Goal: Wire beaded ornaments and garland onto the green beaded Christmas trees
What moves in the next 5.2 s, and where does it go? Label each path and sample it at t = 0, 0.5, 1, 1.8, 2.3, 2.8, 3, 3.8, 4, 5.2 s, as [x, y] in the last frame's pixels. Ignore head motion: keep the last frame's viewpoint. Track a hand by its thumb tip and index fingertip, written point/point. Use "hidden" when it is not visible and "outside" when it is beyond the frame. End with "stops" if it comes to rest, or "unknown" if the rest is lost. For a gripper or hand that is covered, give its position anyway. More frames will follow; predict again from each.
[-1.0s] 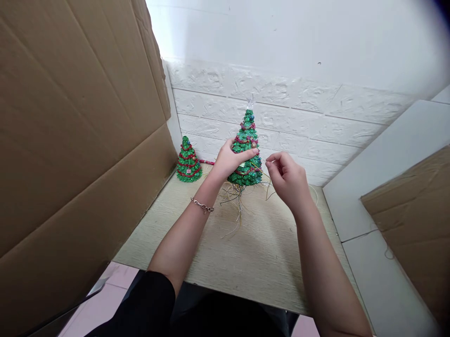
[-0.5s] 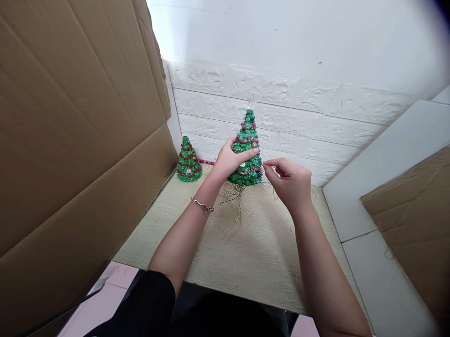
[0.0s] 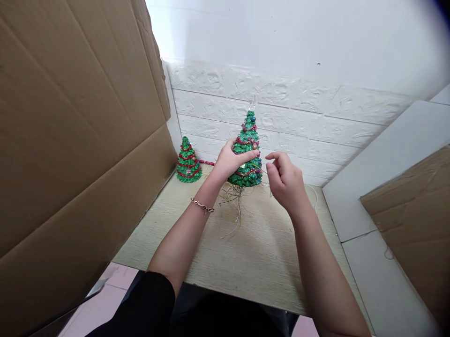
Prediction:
thin gold wire strand: [268, 170] [264, 166] [261, 167] [257, 167] [260, 166] [257, 165] [255, 169] [261, 177] [264, 175] [269, 173]
right hand: [267, 164]/[262, 162] [263, 166]/[259, 170] [263, 167]/[258, 172] [259, 167]/[255, 173] [261, 167]/[257, 172] [257, 167]/[259, 166] [255, 170]/[258, 176] [256, 181]/[260, 181] [260, 177]/[263, 180] [266, 177]/[271, 177]

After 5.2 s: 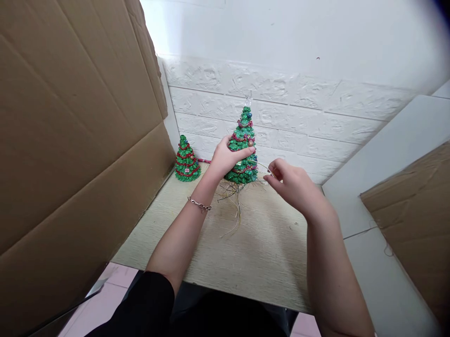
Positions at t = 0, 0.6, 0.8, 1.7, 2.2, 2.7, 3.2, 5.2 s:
large green Christmas tree with silver star: [243, 151] [250, 156] [245, 153] [245, 154] [250, 157] [247, 155] [247, 155] [258, 163]
thin gold wire strand: [267, 171] [256, 166] [261, 171] [268, 170] [258, 167] [263, 168] [269, 174] hidden
left hand: [256, 149]/[244, 141] [261, 157]/[250, 143] [258, 152]/[246, 141] [259, 153]/[248, 141] [263, 156]/[253, 144] [261, 155]/[251, 144] [262, 156]/[252, 146] [272, 167]/[256, 147]
right hand: [264, 176]/[269, 175] [256, 168]/[253, 169] [259, 173]/[259, 168] [268, 164]/[268, 165] [257, 165]/[260, 173] [263, 166]/[255, 163] [268, 168]/[270, 171] [271, 158]/[251, 157]

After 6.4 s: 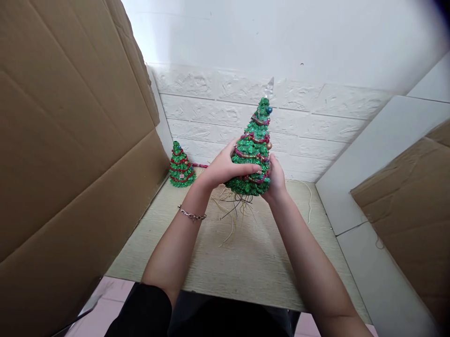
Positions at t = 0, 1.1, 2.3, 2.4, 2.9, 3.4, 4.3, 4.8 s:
large green Christmas tree with silver star: [254, 155] [212, 129] [261, 179] [262, 180] [256, 173] stops
thin gold wire strand: hidden [260, 189] [286, 164] [292, 150] [327, 147] [274, 167] [271, 166] [266, 165]
left hand: [262, 171]/[256, 141] [229, 137]/[218, 115] [259, 184]/[273, 171] [263, 186]/[275, 175] [262, 184]/[255, 168] [260, 184]/[250, 166] [259, 183]/[251, 162] [261, 185]/[254, 163]
right hand: [267, 151]/[248, 152] [259, 184]/[260, 188] [294, 144]/[265, 156] [286, 147]/[278, 150] [327, 146]/[352, 135] [269, 164]/[263, 173] [265, 162]/[262, 165] [267, 167]/[265, 170]

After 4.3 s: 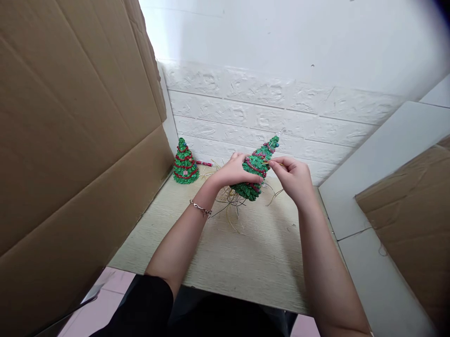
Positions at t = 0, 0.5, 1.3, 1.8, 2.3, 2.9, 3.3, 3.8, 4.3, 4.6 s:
left hand: [263, 182]/[256, 162] [265, 185]/[259, 163] [266, 175]/[255, 159] [268, 178]/[259, 163] [264, 173]/[257, 159] [269, 181]/[257, 159] [265, 176]/[253, 158] [267, 184]/[258, 161] stops
right hand: [270, 162]/[266, 166] [272, 167]/[270, 170] [273, 167]/[270, 168] [271, 167]/[266, 165] [280, 167]/[272, 163] [279, 163]/[275, 166] [275, 175]/[273, 168] [273, 170]/[268, 173] [277, 168]/[279, 164] [278, 160]/[275, 163]

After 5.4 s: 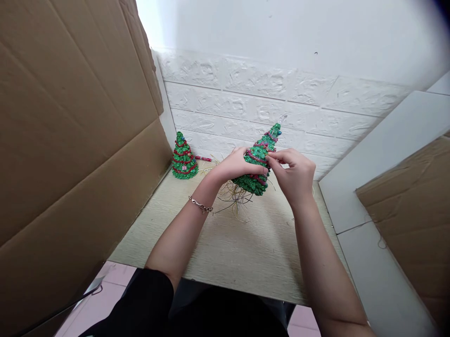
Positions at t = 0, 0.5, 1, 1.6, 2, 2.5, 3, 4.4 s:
large green Christmas tree with silver star: [259, 164] [258, 164] [258, 164] [261, 167] [258, 162] [257, 162] [255, 151] [261, 164]
left hand: [266, 172]/[259, 157] [267, 172]/[264, 162] [269, 172]/[263, 161] [269, 176]/[259, 158] [267, 170]/[261, 160] [267, 170]/[260, 159] [266, 159]/[255, 144] [262, 159]/[255, 164]
right hand: [269, 156]/[264, 160] [269, 157]/[262, 156] [273, 149]/[276, 152] [271, 154]/[271, 162] [266, 160]/[261, 150] [269, 159]/[264, 144] [275, 151]/[270, 144] [282, 158]/[265, 159]

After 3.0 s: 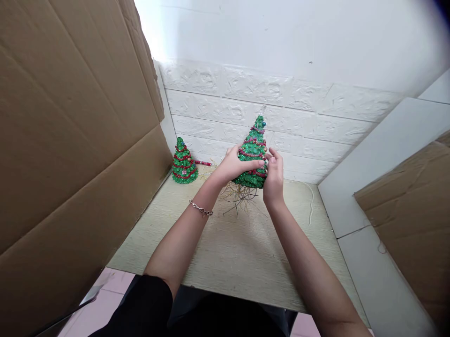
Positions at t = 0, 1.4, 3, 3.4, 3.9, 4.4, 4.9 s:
large green Christmas tree with silver star: [254, 156] [261, 169] hidden [202, 135] stops
thin gold wire strand: hidden hidden [241, 178] [241, 178] [241, 179] [230, 178] [259, 163]
left hand: [265, 164]/[254, 149] [261, 164]/[254, 169] unknown
right hand: [273, 157]/[268, 149] [281, 162]/[264, 163] [229, 195]/[226, 198] [230, 193]/[228, 197] [242, 182]/[238, 179] [224, 183]/[227, 183] [265, 156]/[260, 160]

